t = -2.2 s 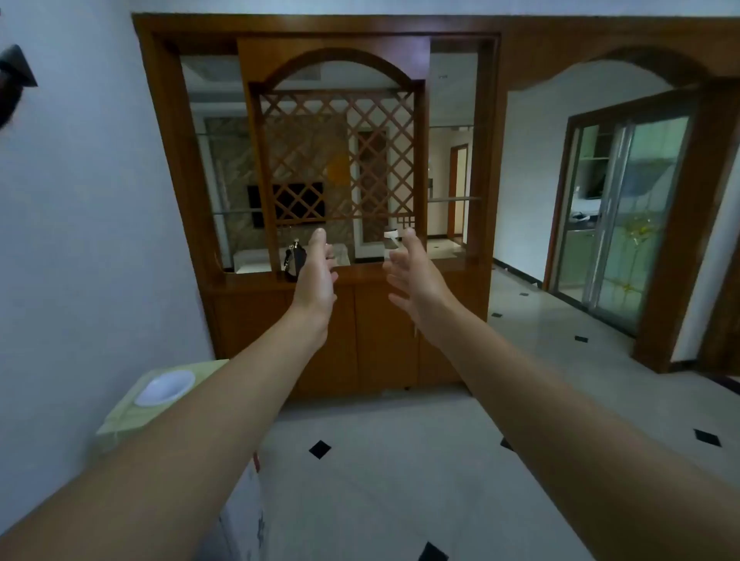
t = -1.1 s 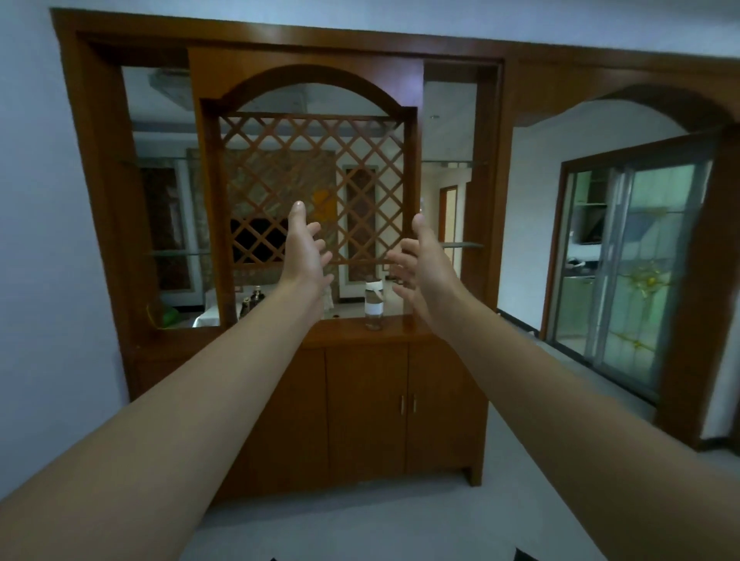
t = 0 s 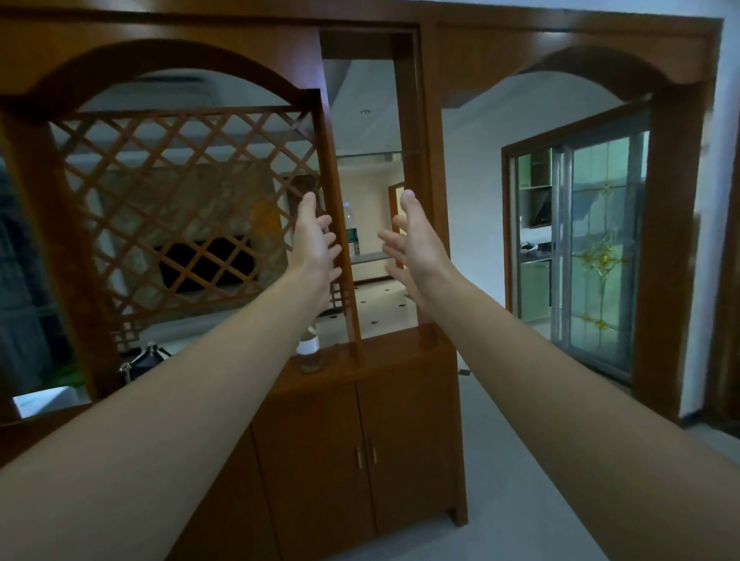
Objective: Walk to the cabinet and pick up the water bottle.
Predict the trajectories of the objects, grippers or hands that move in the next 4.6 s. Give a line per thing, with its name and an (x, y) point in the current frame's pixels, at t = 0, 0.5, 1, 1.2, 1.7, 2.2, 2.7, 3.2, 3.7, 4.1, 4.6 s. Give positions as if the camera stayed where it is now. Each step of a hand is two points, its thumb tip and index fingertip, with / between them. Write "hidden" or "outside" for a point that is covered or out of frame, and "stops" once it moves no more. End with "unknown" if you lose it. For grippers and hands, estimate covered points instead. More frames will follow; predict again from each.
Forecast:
left hand: (316, 195)/(331, 216) (340, 202)/(348, 214) (343, 206)/(351, 214) (356, 217)/(362, 224) (370, 224)/(372, 233) (358, 220)/(362, 227) (360, 215)/(365, 218) (364, 210)/(365, 213) (360, 199)/(358, 203) (358, 197)/(356, 200) (354, 208)/(350, 214)
right hand: (404, 193)/(396, 209) (407, 198)/(404, 209) (391, 205)/(392, 214) (398, 211)/(398, 220) (408, 224)/(404, 232) (392, 216)/(390, 223) (389, 211)/(388, 218) (388, 208)/(381, 213) (382, 202)/(372, 208) (383, 195)/(373, 201) (377, 199)/(368, 206)

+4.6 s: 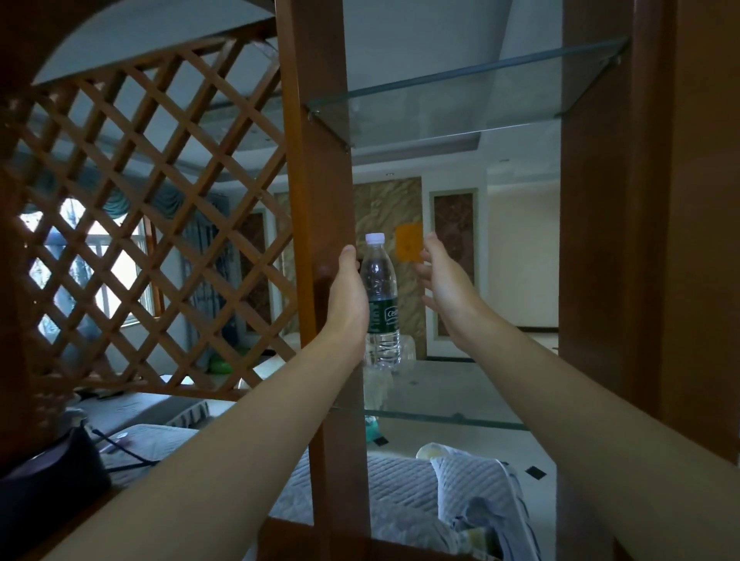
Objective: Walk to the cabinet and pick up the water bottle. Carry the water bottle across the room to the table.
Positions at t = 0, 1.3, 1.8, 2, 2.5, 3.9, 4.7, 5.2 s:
clear water bottle with green label: (380, 301) (383, 299) (384, 301) (389, 302) (398, 301) (482, 311) (489, 321) (464, 318)
left hand: (351, 252)/(361, 264) (361, 281)/(373, 299) (357, 285)/(372, 297) (356, 285)/(380, 303) (367, 286)/(390, 299) (449, 286)/(485, 303) (445, 294)/(485, 318) (423, 295)/(471, 313)
right hand: (426, 230)/(417, 248) (387, 245)/(370, 268) (377, 246)/(371, 272) (386, 249)/(378, 274) (394, 243)/(380, 268) (489, 234)/(464, 265) (497, 244)/(471, 272) (471, 246)/(447, 272)

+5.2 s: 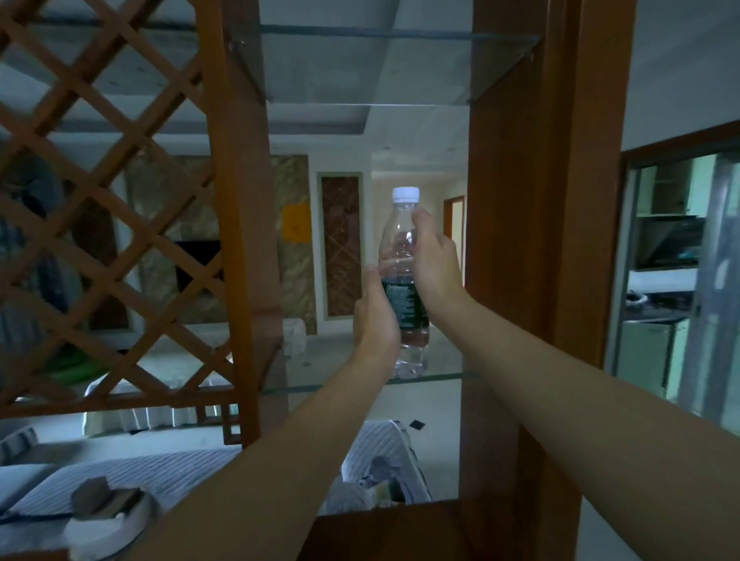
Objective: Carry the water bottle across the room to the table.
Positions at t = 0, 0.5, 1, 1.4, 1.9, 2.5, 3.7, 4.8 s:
clear water bottle with green label: (405, 283) (406, 284) (526, 283) outside outside outside (699, 320) (579, 304)
left hand: (368, 262)/(407, 279) (370, 267)/(411, 283) (477, 256)/(527, 285) (726, 269)/outside outside outside (668, 310)/(706, 322) (560, 298)/(580, 306)
right hand: (413, 213)/(387, 240) (411, 213)/(391, 243) (560, 189)/(526, 221) outside outside outside (707, 278)/(685, 289) (584, 276)/(570, 286)

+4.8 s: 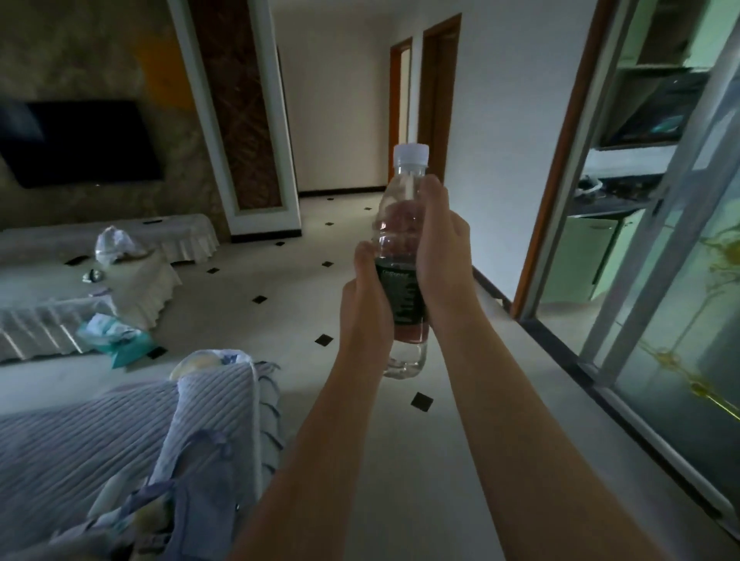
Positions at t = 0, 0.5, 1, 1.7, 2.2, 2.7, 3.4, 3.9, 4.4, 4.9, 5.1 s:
clear water bottle with green label: (404, 263) (392, 215) (338, 195) (289, 182) (287, 167) (259, 167) (227, 163) (214, 150) (193, 154) (154, 152) (135, 154)
left hand: (362, 243)/(411, 265) (361, 203)/(402, 218) (313, 190)/(342, 202) (271, 174)/(296, 185) (269, 163)/(288, 169) (243, 165)/(264, 166) (214, 157)/(227, 165) (204, 143)/(212, 154) (178, 152)/(190, 158) (140, 149)/(154, 155) (121, 148)/(134, 157)
right hand: (421, 180)/(386, 209) (401, 153)/(375, 173) (340, 152)/(324, 170) (290, 150)/(276, 168) (287, 137)/(276, 153) (257, 141)/(248, 156) (224, 140)/(216, 152) (212, 128)/(204, 139) (188, 131)/(182, 142) (149, 131)/(142, 142) (128, 133)/(122, 144)

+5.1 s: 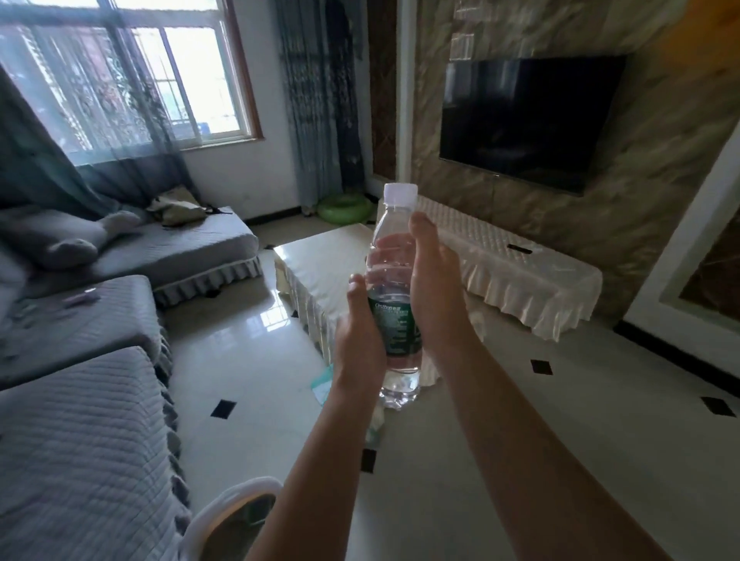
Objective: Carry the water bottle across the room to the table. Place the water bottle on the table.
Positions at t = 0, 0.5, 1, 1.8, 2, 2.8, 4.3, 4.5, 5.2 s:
clear water bottle with green label: (397, 297) (358, 231) (323, 211) (324, 181) (326, 176) (331, 190) (345, 283) (350, 281) (353, 284)
left hand: (354, 273)/(400, 294) (326, 222)/(362, 231) (296, 202)/(331, 208) (307, 176)/(323, 186) (309, 168)/(325, 180) (321, 187)/(334, 192) (336, 281)/(347, 282) (340, 278)/(351, 280) (347, 284)/(354, 286)
right hand: (416, 217)/(379, 248) (364, 175)/(341, 200) (321, 172)/(307, 189) (326, 147)/(315, 162) (326, 147)/(317, 162) (336, 168)/(328, 178) (350, 269)/(342, 278) (359, 269)/(347, 274) (356, 270)/(354, 281)

